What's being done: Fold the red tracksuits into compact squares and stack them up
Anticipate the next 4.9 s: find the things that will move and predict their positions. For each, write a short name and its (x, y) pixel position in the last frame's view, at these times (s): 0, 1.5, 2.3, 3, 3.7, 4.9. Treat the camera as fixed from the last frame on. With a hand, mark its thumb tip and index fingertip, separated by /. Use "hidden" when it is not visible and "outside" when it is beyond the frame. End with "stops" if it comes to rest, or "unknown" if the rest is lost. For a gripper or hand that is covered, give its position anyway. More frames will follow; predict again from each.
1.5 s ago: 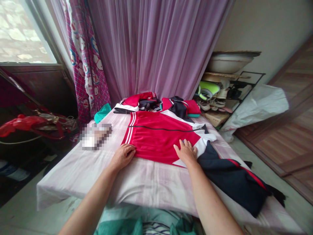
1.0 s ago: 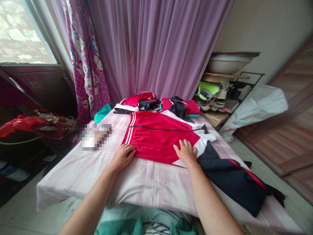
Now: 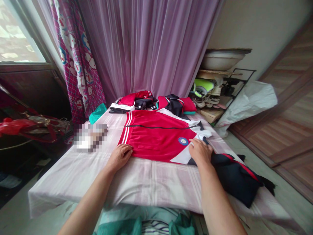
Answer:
left hand: (132, 150)/(133, 152) (134, 151)/(133, 153) (134, 152)/(134, 153) (133, 151)/(134, 150) (132, 151)/(133, 151) (131, 126)/(129, 124)
right hand: (191, 144)/(188, 140) (215, 151)/(213, 150) (185, 127)/(183, 126) (212, 140)/(212, 141) (183, 145)/(187, 151) (190, 115)/(190, 113)

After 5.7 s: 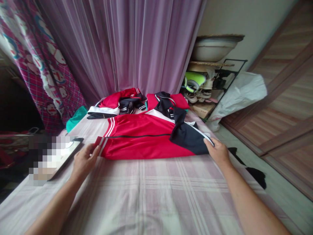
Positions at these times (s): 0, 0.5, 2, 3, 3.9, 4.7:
red, navy and white tracksuit jacket: (148, 137) (149, 145) (148, 143) (148, 145) (148, 146) (155, 146)
left hand: (100, 147)/(99, 148) (99, 157)/(93, 150) (123, 161)/(125, 152) (113, 163)/(115, 149) (133, 145)/(134, 136) (155, 111)/(153, 110)
right hand: (205, 140)/(204, 142) (208, 149)/(207, 142) (190, 153)/(188, 144) (185, 118)/(186, 117) (185, 144)/(185, 136) (198, 147)/(195, 138)

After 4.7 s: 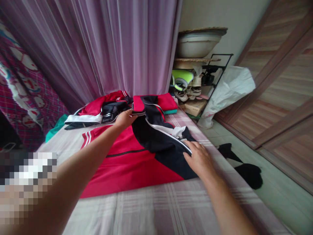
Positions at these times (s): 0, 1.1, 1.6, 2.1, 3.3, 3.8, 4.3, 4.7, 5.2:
red, navy and white tracksuit jacket: (139, 155) (118, 176) (120, 171) (110, 180) (124, 166) (121, 173) stops
left hand: (137, 117)/(136, 115) (81, 159)/(90, 154) (84, 163)/(88, 152) (105, 171)/(109, 161) (114, 174)/(113, 162) (113, 174)/(113, 162) (115, 174)/(113, 162) (114, 174)/(112, 161) (90, 177)/(91, 164)
right hand: (186, 152)/(182, 142) (196, 170)/(193, 169) (197, 169)/(187, 163) (151, 165)/(146, 154) (175, 148)/(174, 149) (130, 166)/(130, 154) (143, 158)/(144, 145) (153, 164)/(151, 153) (163, 161)/(160, 151)

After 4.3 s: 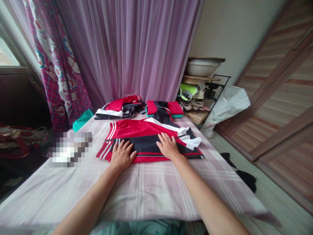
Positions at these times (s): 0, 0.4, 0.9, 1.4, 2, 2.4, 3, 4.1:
left hand: (136, 151)/(134, 144) (135, 151)/(133, 143) (118, 151)/(117, 144) (117, 151)/(114, 144) (120, 149)/(120, 140) (128, 150)/(127, 142) (128, 150)/(126, 142) (145, 145)/(143, 138)
right hand: (157, 143)/(157, 136) (164, 149)/(162, 143) (171, 149)/(168, 143) (172, 148)/(170, 144) (172, 148)/(170, 145) (162, 149)/(160, 143) (166, 139)/(164, 138) (175, 121)/(175, 120)

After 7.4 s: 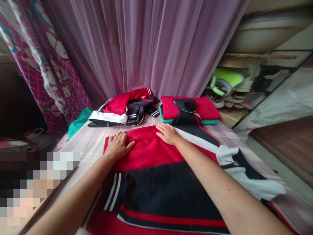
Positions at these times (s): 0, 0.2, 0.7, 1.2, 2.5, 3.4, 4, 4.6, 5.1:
red, navy and white tracksuit jacket: (161, 170) (162, 171) (159, 170) (164, 170) (164, 170) (170, 172) (172, 172) (170, 170) (166, 171)
left hand: (133, 142)/(129, 138) (135, 143)/(130, 135) (135, 143)/(131, 133) (134, 143)/(131, 132) (146, 190)/(146, 171) (101, 199)/(101, 183) (94, 202)/(88, 197) (94, 205)/(88, 199) (88, 200)/(87, 190)
right hand: (157, 133)/(155, 127) (156, 134)/(155, 126) (155, 134)/(156, 127) (180, 142)/(179, 135) (195, 192)/(189, 172) (256, 196)/(238, 184) (271, 197)/(267, 186) (254, 195)/(254, 192) (263, 202)/(259, 197)

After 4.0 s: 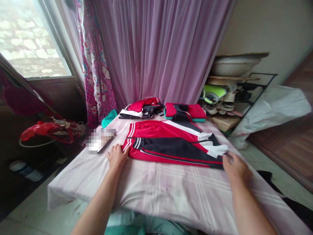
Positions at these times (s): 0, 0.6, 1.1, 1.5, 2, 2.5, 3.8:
left hand: (128, 147)/(123, 148) (128, 147)/(124, 148) (125, 145)/(123, 144) (123, 145)/(120, 141) (138, 150)/(137, 146) (137, 154)/(136, 149) (133, 154)/(136, 153)
right hand: (224, 155)/(227, 153) (217, 156)/(219, 158) (219, 157)/(220, 158) (226, 158)/(225, 161) (218, 159)/(218, 162) (211, 156)/(210, 159) (175, 151)/(172, 146)

